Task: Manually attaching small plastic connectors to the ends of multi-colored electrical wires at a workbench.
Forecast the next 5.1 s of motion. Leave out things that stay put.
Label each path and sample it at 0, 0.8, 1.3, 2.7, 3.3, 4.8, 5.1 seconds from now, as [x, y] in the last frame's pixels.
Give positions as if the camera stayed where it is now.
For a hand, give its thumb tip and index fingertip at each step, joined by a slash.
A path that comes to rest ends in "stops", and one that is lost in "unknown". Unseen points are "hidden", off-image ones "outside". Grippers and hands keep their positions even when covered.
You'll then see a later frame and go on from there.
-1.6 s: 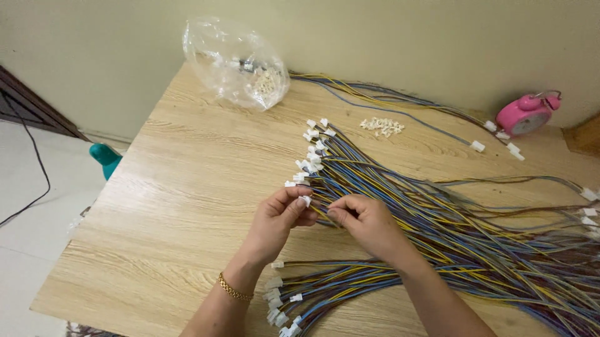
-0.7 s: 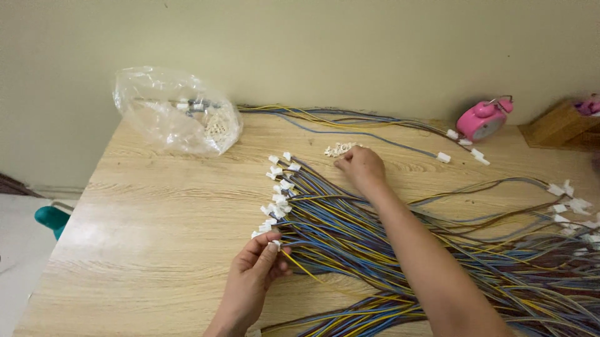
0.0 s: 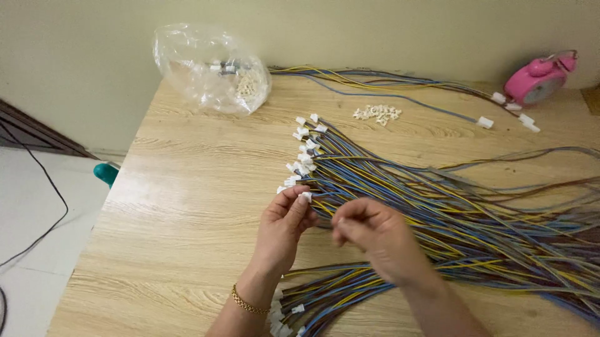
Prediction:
wire harness with white connector: [308, 197] [321, 204] [325, 204] [324, 205] [326, 205] [322, 210] [307, 196]
tiny cream plastic clip: [341, 221] [334, 205] [328, 207] [326, 207] [327, 208] [323, 212] hidden
left hand: [303, 198]/[307, 191] [316, 208]/[317, 198] [320, 209]/[321, 201] [319, 211]/[321, 201] [321, 213]/[323, 204] [318, 215]/[320, 208] [300, 199]/[303, 193]
right hand: [346, 222]/[343, 220] [341, 207]/[335, 207] [336, 209]/[328, 203] [335, 209]/[329, 206] [339, 209]/[331, 205] [333, 211]/[326, 213] [355, 201]/[346, 203]

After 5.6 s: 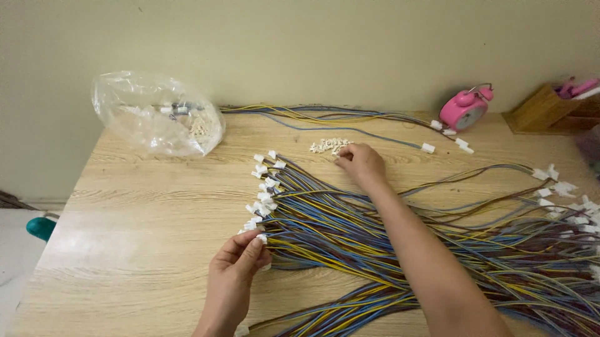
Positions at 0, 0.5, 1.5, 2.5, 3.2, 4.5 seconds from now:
wire harness with white connector: [263, 239] [270, 228] [280, 236] [279, 234] [279, 232] [258, 226]
tiny cream plastic clip: [337, 156] [338, 157] [284, 238] [282, 237] [280, 235] hidden
left hand: [257, 242]/[261, 235] [263, 230]/[266, 224] [273, 242]/[272, 235] [273, 240]/[274, 233] [273, 241]/[274, 235] [245, 231]/[255, 226]
right hand: [336, 161]/[342, 156] [341, 156]/[342, 158] [292, 239]/[286, 234] [292, 240]/[284, 238] [289, 240]/[282, 241] [287, 273]/[294, 270]

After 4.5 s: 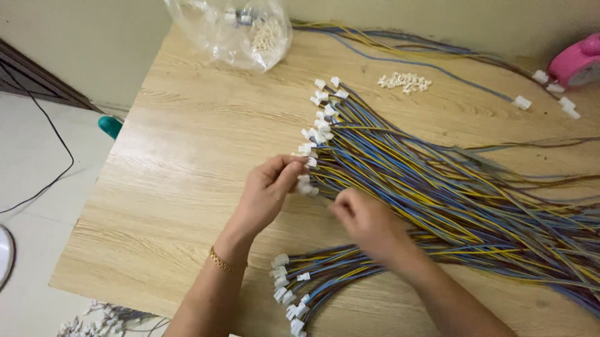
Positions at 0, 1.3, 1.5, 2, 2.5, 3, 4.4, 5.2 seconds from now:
wire harness with white connector: hidden [318, 174] [317, 174] [316, 173] [315, 173] [323, 172] [335, 183] [341, 184]
tiny cream plastic clip: hidden hidden hidden hidden [377, 87] [374, 176] [337, 187] [343, 187]
left hand: [298, 165]/[307, 163] [314, 174]/[322, 164] [314, 176]/[323, 167] [314, 174]/[320, 165] [314, 175]/[321, 164] [321, 173]/[326, 167] [332, 189]/[337, 177] [334, 188]/[339, 179]
right hand: [332, 214]/[339, 213] [346, 176]/[351, 170] [345, 167]/[349, 160] [377, 92]/[378, 88] [375, 93]/[379, 95] [380, 181]/[375, 171] [344, 190]/[338, 181] [351, 186]/[347, 188]

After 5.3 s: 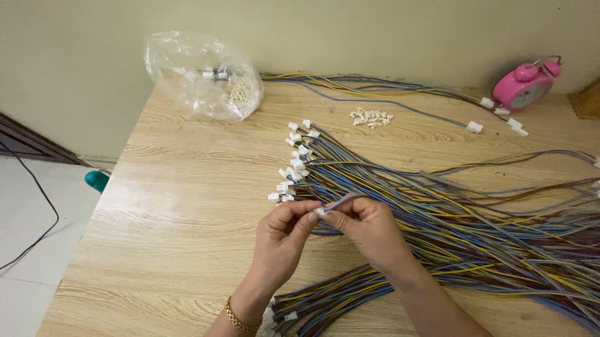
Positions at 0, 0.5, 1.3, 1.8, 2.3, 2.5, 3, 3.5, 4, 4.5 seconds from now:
wire harness with white connector: [321, 213] [304, 199] [303, 209] [303, 206] [302, 198] [305, 200] [309, 206] [315, 210] stops
tiny cream plastic clip: hidden hidden hidden [358, 115] [346, 200] [330, 220] [312, 218] [316, 214] [320, 213] [322, 212]
left hand: [316, 215]/[320, 207] [299, 203]/[303, 195] [298, 212]/[303, 204] [298, 209]/[303, 202] [296, 202]/[301, 194] [297, 205]/[302, 196] [301, 211]/[307, 201] [309, 215]/[313, 205] stops
right hand: [328, 213]/[325, 214] [339, 218]/[330, 217] [348, 124]/[354, 123] [360, 118]/[365, 118] [356, 194]/[348, 195] [339, 216]/[331, 216] [326, 220]/[318, 215] [327, 213]/[321, 211] [329, 214]/[323, 210] [334, 213]/[327, 214]

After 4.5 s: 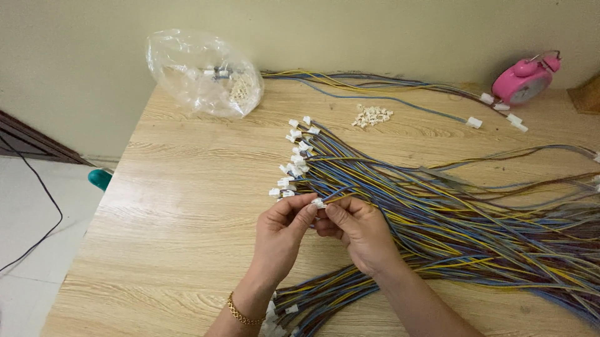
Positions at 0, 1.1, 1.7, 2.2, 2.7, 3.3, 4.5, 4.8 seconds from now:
wire harness with white connector: [319, 203] [292, 183] hidden hidden hidden hidden hidden hidden
wire harness with white connector: hidden [295, 219] [293, 220] [293, 202] [294, 206] [288, 201] [295, 203] [298, 202]
tiny cream plastic clip: hidden hidden hidden hidden hidden [354, 131] [325, 212] [310, 228]
left hand: [312, 209]/[317, 198] [286, 186]/[283, 176] [277, 212]/[293, 213] [287, 203]/[297, 198] [292, 207]/[298, 201] [282, 204]/[287, 203] [293, 204]/[296, 201] [295, 205]/[298, 202]
right hand: [334, 207]/[326, 209] [304, 261]/[305, 257] [320, 228]/[327, 229] [322, 214]/[322, 204] [314, 215]/[314, 214] [355, 133]/[356, 129] [334, 212]/[322, 206] [315, 234]/[308, 226]

